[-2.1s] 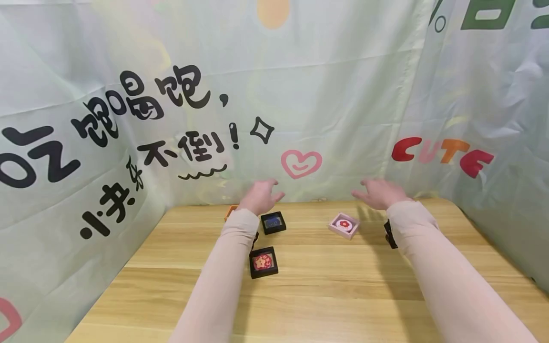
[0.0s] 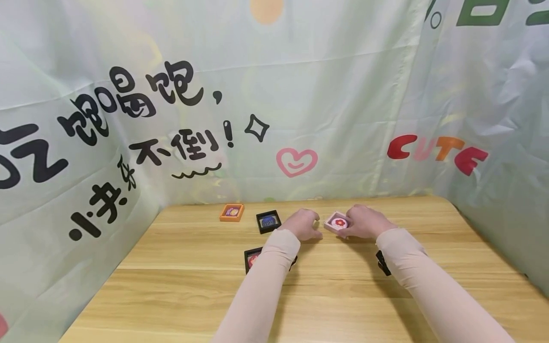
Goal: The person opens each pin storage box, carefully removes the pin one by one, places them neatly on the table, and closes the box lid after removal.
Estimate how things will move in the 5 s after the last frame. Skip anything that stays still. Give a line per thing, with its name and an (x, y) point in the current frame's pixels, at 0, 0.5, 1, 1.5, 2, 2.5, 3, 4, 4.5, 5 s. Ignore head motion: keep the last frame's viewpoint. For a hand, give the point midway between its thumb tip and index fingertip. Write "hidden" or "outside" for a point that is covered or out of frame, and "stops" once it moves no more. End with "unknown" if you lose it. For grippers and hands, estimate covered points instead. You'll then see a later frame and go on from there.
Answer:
pink square pin box: (337, 224) (336, 225) (334, 227) (331, 231) (329, 230) (327, 231) (324, 233) (319, 243) (317, 245) (315, 240)
round white pin with red flower: (339, 223) (337, 224) (336, 226) (333, 231) (331, 229) (328, 231) (325, 234) (318, 243) stops
left hand: (326, 229) (327, 231) (327, 239) (325, 243) (325, 241) (322, 242) (318, 244) stops
right hand: (349, 233) (347, 234) (345, 237) (342, 241) (340, 236) (337, 234) (335, 237) (329, 247) (325, 249) (320, 244)

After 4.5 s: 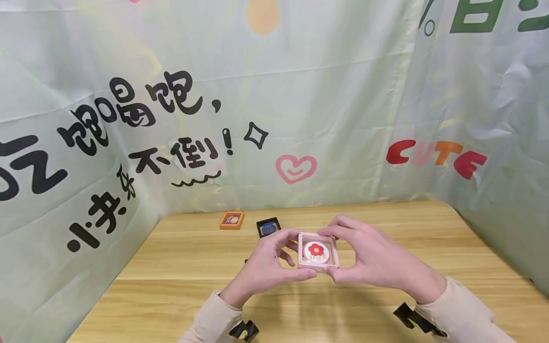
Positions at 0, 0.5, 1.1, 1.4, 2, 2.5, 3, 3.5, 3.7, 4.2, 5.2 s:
right hand: (326, 256) (320, 250) (322, 253) (320, 258) (327, 266) (321, 257) (320, 247) (314, 240) (314, 238) (319, 234) (320, 227)

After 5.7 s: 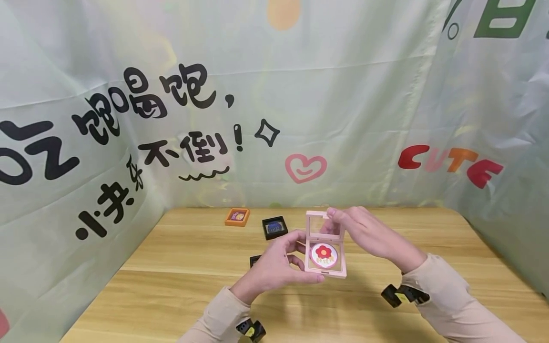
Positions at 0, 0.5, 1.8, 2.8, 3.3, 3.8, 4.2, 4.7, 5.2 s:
right hand: (330, 227) (331, 225) (349, 218) (327, 247) (319, 253) (315, 255) (317, 257) (318, 257) (321, 255)

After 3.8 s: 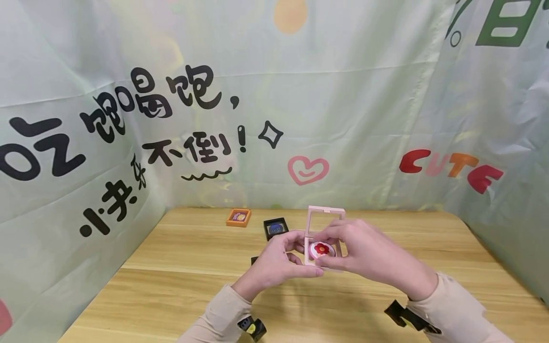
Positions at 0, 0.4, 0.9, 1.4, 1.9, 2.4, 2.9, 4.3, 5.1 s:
round white pin with red flower: (322, 251) (323, 252) (323, 252) (325, 251) (328, 248) (335, 243) (342, 242) (376, 247) (377, 251)
right hand: (318, 256) (320, 258) (321, 257) (324, 255) (326, 253) (334, 248) (340, 247) (374, 252) (377, 256)

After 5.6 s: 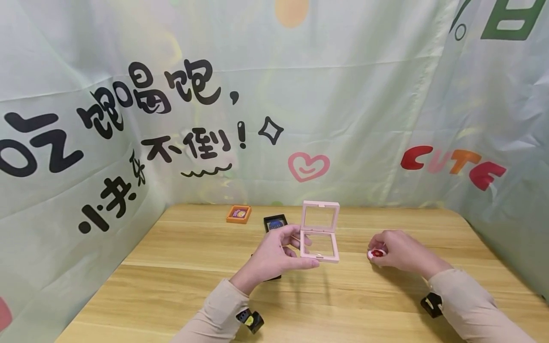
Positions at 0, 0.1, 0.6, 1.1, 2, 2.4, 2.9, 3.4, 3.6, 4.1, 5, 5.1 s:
right hand: (375, 260) (375, 260) (375, 264) (368, 244) (336, 212) (336, 215) (335, 223) (332, 231) (332, 234) (332, 240) (327, 242) (326, 242)

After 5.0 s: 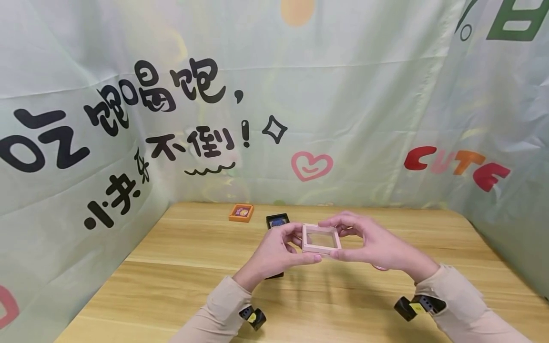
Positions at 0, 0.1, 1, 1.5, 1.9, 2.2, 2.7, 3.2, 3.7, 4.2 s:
pink square pin box: (322, 239) (322, 239) (321, 243) (325, 242) (333, 239) (346, 231) (367, 231) (381, 236) (386, 237) (387, 237)
left hand: (322, 246) (322, 246) (322, 248) (326, 250) (320, 242) (316, 243) (313, 255) (307, 260) (299, 254) (289, 252)
right hand: (330, 241) (330, 240) (330, 245) (329, 246) (335, 242) (347, 234) (369, 234) (385, 239) (391, 240) (393, 241)

